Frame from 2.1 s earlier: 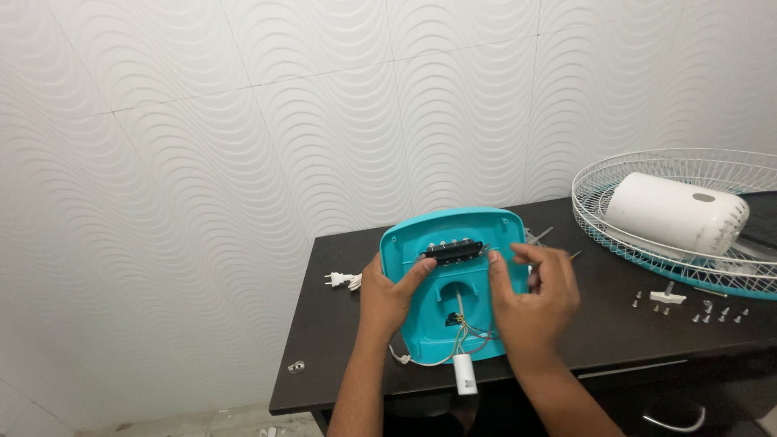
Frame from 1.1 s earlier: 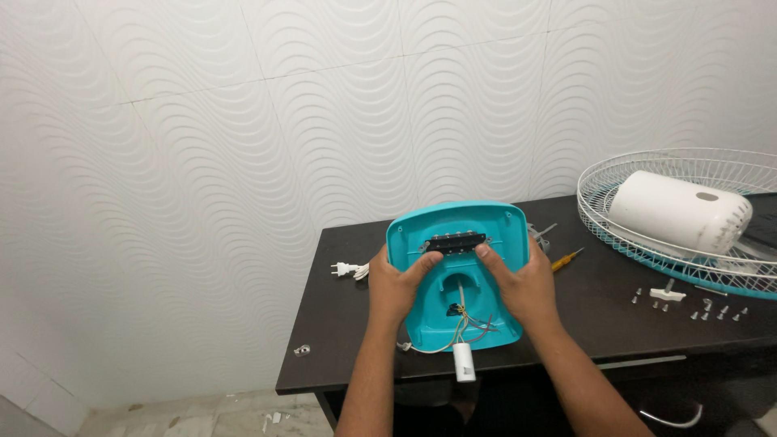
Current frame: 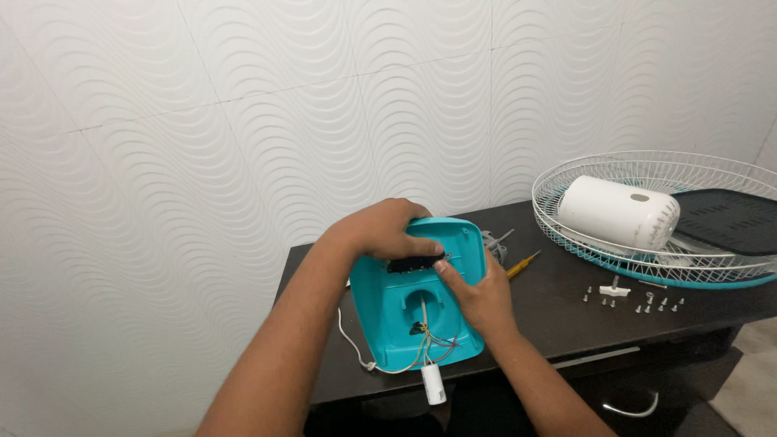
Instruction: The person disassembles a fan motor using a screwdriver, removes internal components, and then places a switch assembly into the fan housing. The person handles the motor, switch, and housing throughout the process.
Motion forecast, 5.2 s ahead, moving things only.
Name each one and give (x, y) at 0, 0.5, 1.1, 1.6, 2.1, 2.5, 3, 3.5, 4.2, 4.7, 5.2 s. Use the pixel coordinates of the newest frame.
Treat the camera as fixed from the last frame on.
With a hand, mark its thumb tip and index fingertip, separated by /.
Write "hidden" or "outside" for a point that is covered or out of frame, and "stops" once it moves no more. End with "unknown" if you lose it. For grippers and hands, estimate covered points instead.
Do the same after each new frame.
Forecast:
teal fan base housing: (420, 294) (422, 295) (424, 302) (422, 300) (432, 298) (436, 296) stops
black switch assembly: (415, 261) (417, 260) (421, 266) (418, 264) (429, 261) stops
small silver screw: (681, 301) (681, 301) (681, 301) (681, 301) (681, 301) (681, 301) (681, 301) (681, 301) (684, 301) (683, 298) (711, 298)
left hand: (432, 255)/(426, 233) (425, 270)/(432, 241) (431, 273)/(437, 250) (430, 275)/(431, 249) (438, 273)/(439, 244) (439, 271)/(438, 241) (437, 265)/(438, 244) (437, 268)/(432, 240) stops
right hand: (439, 265)/(451, 255) (441, 264)/(451, 255) (479, 289)/(483, 279) (619, 380)/(618, 346) (712, 310)/(715, 300) (688, 307)/(687, 289) (679, 305)/(673, 291) (687, 310)/(677, 292) (685, 306)/(683, 294) (680, 302)/(681, 295) (713, 296)/(715, 293)

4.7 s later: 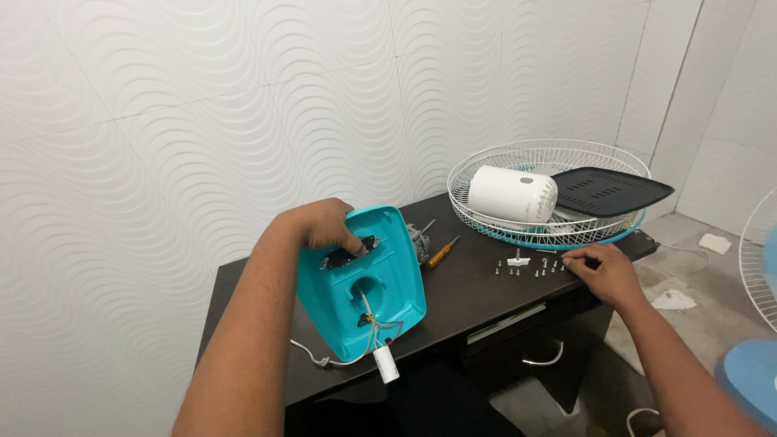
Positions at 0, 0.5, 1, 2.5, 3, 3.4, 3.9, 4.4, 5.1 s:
small silver screw: (565, 259) (584, 255) (570, 256) (355, 243) (357, 241) (360, 242) (364, 239) stops
right hand: (566, 262)/(567, 256) (588, 253)/(590, 251) (575, 263)/(575, 257) (372, 246)/(370, 235) (371, 243)/(371, 232) (372, 242)/(370, 232) (367, 243)/(374, 235) stops

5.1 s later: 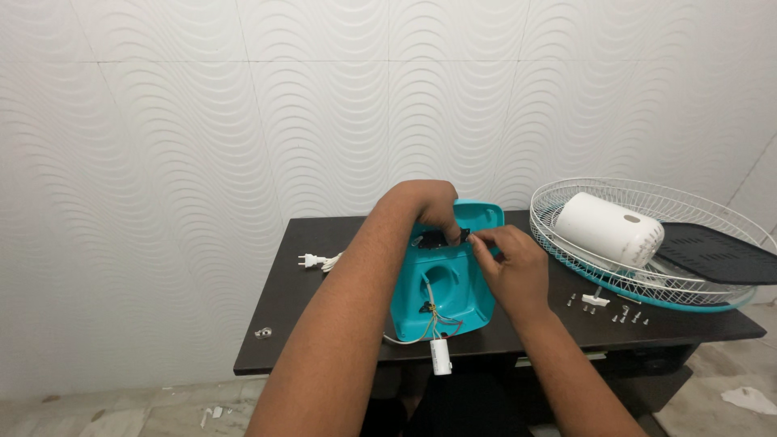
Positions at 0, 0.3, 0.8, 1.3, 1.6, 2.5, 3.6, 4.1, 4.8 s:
small silver screw: (646, 322) (646, 322) (646, 322) (646, 322) (646, 322) (646, 322) (646, 322) (657, 331) (509, 290)
right hand: (472, 238)/(476, 236) (470, 236)/(479, 236) (472, 241)/(474, 232) (471, 239)/(478, 231) (471, 238)/(476, 235) (539, 245)/(539, 245) (648, 335)/(658, 324) (650, 333)/(654, 329) (497, 301)/(502, 287)

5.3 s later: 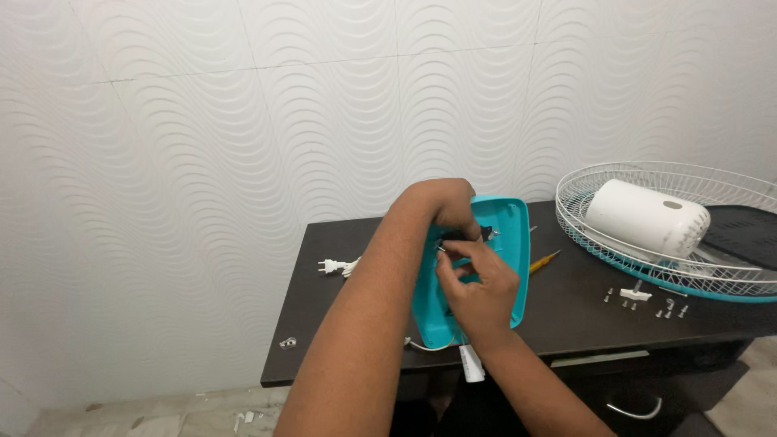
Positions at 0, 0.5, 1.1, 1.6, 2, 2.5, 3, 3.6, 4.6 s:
right hand: (440, 254)/(446, 242) (435, 252)/(439, 243) (434, 252)/(437, 244) (430, 255)/(440, 247) (436, 254)/(438, 246) (437, 257)/(438, 247) (438, 256)/(441, 248) (438, 260)/(441, 252) (500, 246)/(503, 237)

